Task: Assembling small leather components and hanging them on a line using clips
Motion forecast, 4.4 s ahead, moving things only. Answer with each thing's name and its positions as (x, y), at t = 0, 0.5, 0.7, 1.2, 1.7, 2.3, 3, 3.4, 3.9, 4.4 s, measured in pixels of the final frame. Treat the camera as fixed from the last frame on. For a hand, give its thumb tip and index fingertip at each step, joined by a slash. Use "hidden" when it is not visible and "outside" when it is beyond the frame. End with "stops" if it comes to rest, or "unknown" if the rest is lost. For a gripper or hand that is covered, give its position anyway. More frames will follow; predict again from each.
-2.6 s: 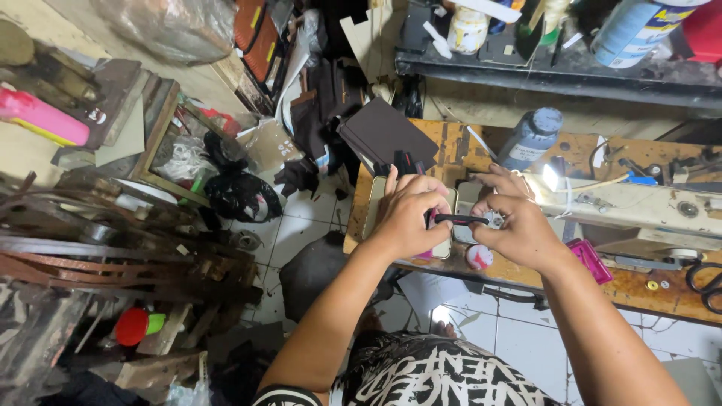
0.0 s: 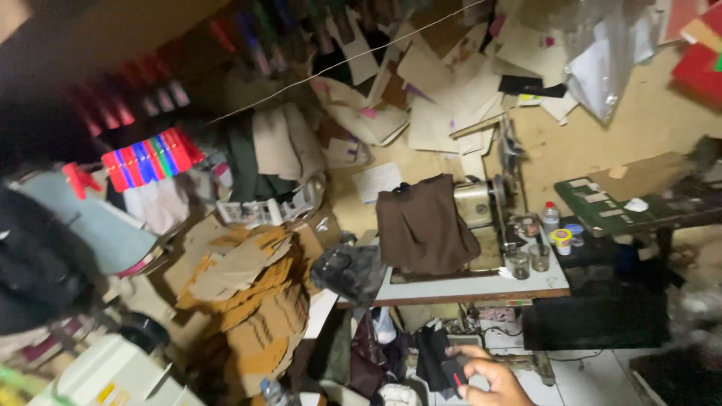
black leather tag with red lettering: (455, 376) (536, 210) (576, 136) outside outside outside outside outside stops
right hand: (459, 388)/(469, 388) (535, 226)/(535, 226) (569, 155)/(574, 154) (628, 17)/(624, 10) outside outside outside outside outside outside

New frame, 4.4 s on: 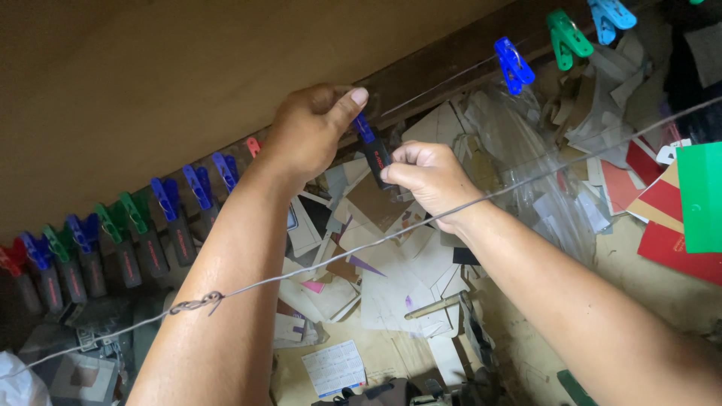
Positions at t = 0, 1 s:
black leather tag with red lettering: (379, 162) (323, 177)
blue plastic clothespin: (362, 125) (296, 135)
left hand: (361, 86)/(361, 91) (252, 85)/(257, 93)
right hand: (383, 178)/(386, 178) (329, 190)/(333, 191)

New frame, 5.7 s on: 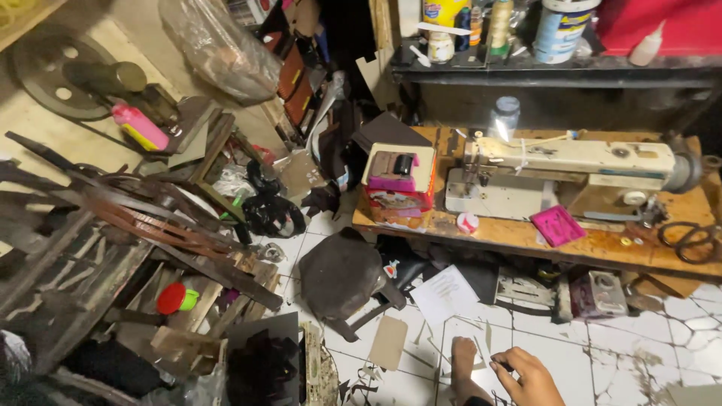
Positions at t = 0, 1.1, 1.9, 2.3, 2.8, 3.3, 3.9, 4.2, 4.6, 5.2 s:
black leather tag with red lettering: hidden (391, 176) (398, 179) (396, 172) (394, 111) (453, 149) (445, 153) (426, 153) (421, 149) (414, 168)
left hand: (461, 396)/(462, 393) (376, 189)/(376, 190) (398, 187)/(394, 171) (389, 165)/(388, 163) (380, 121)/(381, 114) (436, 154)/(431, 132) (438, 141)/(438, 124) (428, 131)/(429, 126) (416, 136)/(421, 132) (411, 157)/(412, 155)
right hand: (493, 365)/(493, 362) (493, 296)/(495, 294) (467, 311)/(472, 312) (475, 302)/(478, 301) (457, 180)/(452, 186) (459, 147)/(456, 164) (447, 166)/(447, 159) (432, 164)/(428, 166) (413, 166)/(418, 160) (414, 177)/(419, 176)

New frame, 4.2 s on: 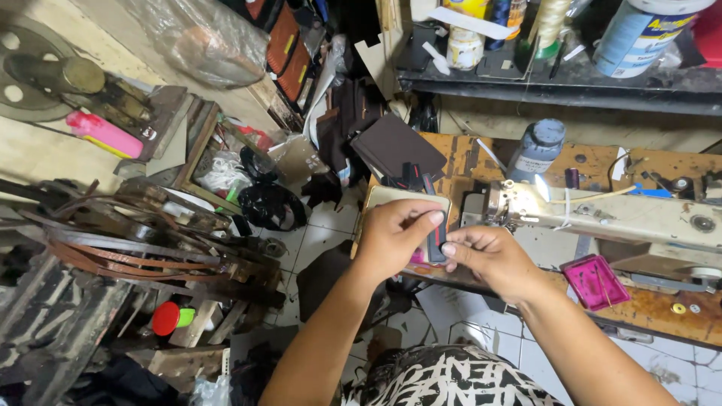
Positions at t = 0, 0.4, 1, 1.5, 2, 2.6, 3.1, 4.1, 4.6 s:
black leather tag with red lettering: (437, 238) (431, 219) (421, 228) (420, 229) (418, 223) (406, 223) (414, 228) (420, 227) (421, 226)
left hand: (440, 217)/(442, 207) (425, 213)/(431, 208) (418, 222)/(420, 219) (418, 221)/(420, 218) (409, 219)/(410, 217) (391, 222)/(391, 217) (395, 225)/(394, 223) (402, 227)/(402, 225) (410, 226)/(410, 224)
right hand: (444, 248)/(439, 245) (421, 231)/(427, 224) (421, 231)/(427, 229) (421, 232)/(425, 227) (422, 233)/(423, 227) (415, 231)/(418, 227) (425, 236)/(428, 228) stops

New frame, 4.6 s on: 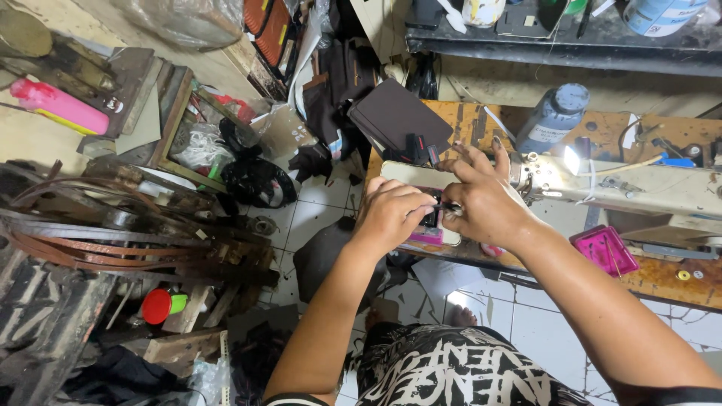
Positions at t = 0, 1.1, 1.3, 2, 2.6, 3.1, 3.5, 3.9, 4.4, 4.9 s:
black leather tag with red lettering: (441, 206) (430, 201) (425, 202) (421, 206) (422, 209) (442, 212) (442, 210) (437, 209) (450, 213) (487, 209)
left hand: (430, 207)/(430, 205) (421, 211)/(422, 200) (418, 219)/(419, 192) (418, 214)/(416, 202) (411, 212)/(410, 205) (430, 217)/(430, 208) (435, 216)/(432, 208) (436, 214)/(432, 207) (446, 217)/(443, 213) (484, 213)/(480, 202)
right hand: (450, 216)/(451, 204) (431, 215)/(436, 205) (433, 215)/(439, 208) (431, 215)/(437, 209) (435, 218)/(439, 211) (455, 221)/(457, 213) (456, 221)/(460, 210) (449, 219)/(452, 206) (463, 225)/(466, 210) (493, 227)/(497, 214)

